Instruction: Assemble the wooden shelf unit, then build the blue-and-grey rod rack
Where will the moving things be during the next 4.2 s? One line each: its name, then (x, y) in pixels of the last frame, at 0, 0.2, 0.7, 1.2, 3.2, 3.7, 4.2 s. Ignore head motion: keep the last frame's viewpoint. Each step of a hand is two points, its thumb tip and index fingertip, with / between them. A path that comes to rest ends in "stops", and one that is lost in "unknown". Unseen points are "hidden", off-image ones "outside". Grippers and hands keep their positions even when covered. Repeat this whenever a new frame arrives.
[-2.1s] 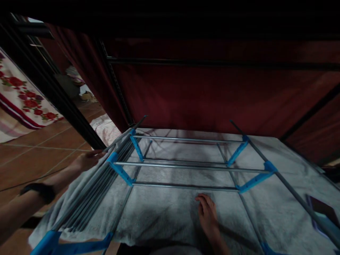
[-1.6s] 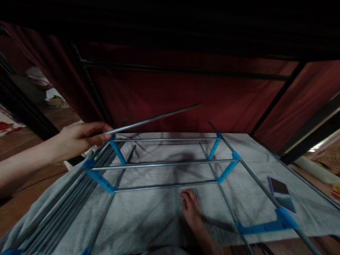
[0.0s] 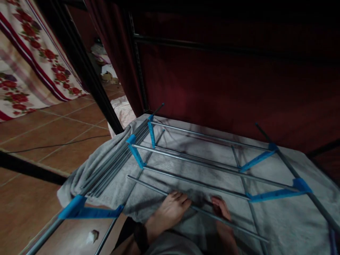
grey metal rod: (190, 205) (193, 205) (187, 192) (186, 193) (189, 193) stops
left hand: (185, 209)/(189, 208) (186, 206)/(189, 205) (187, 198)/(188, 196) (180, 196)/(183, 193) (174, 192)/(176, 193) (171, 191)/(176, 188) (172, 189)/(175, 188)
right hand: (214, 206)/(211, 202) (219, 216)/(218, 207) unknown

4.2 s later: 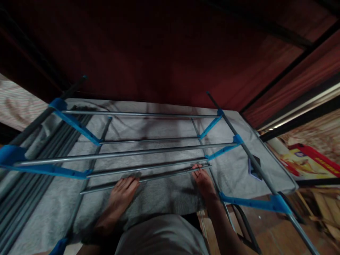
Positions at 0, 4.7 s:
left hand: (136, 185)/(140, 182) (116, 181)/(118, 181)

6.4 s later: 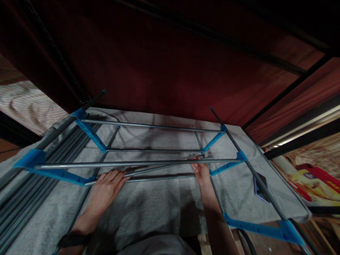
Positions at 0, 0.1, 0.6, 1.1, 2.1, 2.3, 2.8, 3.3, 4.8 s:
right hand: (198, 160)/(200, 161) (197, 158)/(199, 159) (195, 153)/(197, 155) (200, 152)/(196, 153) (202, 152)/(197, 152) stops

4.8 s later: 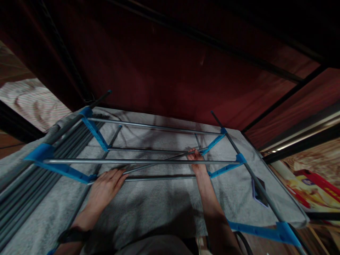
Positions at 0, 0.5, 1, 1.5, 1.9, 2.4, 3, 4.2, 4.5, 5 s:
left hand: (126, 178)/(125, 172) (126, 177)/(126, 172) (124, 175)/(126, 170) (123, 174)/(126, 170) (124, 174)/(126, 169) (124, 174)/(126, 170) (125, 174)/(127, 170) (124, 172)/(129, 169) (127, 173)/(132, 168) (128, 172)/(133, 168)
right hand: (195, 150)/(195, 151) (195, 150)/(195, 151) (195, 151)/(194, 150) (195, 151)/(194, 151) (195, 151)/(194, 151) (195, 150)/(194, 150) (194, 152)/(194, 151) (180, 165)/(181, 162) stops

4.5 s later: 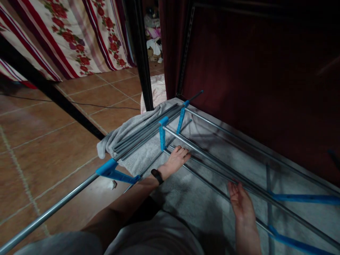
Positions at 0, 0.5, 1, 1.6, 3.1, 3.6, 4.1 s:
grey metal rod: (209, 168) (214, 169) (216, 171) (211, 167) (206, 158) (211, 160) (211, 160)
left hand: (187, 158)/(190, 156) (187, 157)/(191, 156) (187, 155)/(190, 153) (189, 154)/(191, 151) (176, 142)/(176, 140) stops

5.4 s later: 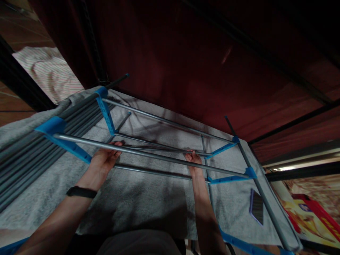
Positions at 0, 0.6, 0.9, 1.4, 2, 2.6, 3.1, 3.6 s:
left hand: (113, 146)/(114, 143) (113, 146)/(114, 143) (115, 148)/(116, 142) (113, 148)/(112, 145) (112, 145)/(112, 142) (111, 146)/(108, 146) (109, 145)/(108, 144) (107, 144)/(111, 142)
right hand: (192, 151)/(192, 152) (193, 150)/(192, 150) (193, 150)/(193, 150) (192, 155)/(192, 155) (200, 159)/(198, 158) (203, 161)/(198, 162) (201, 157)/(198, 158) (201, 151)/(198, 152)

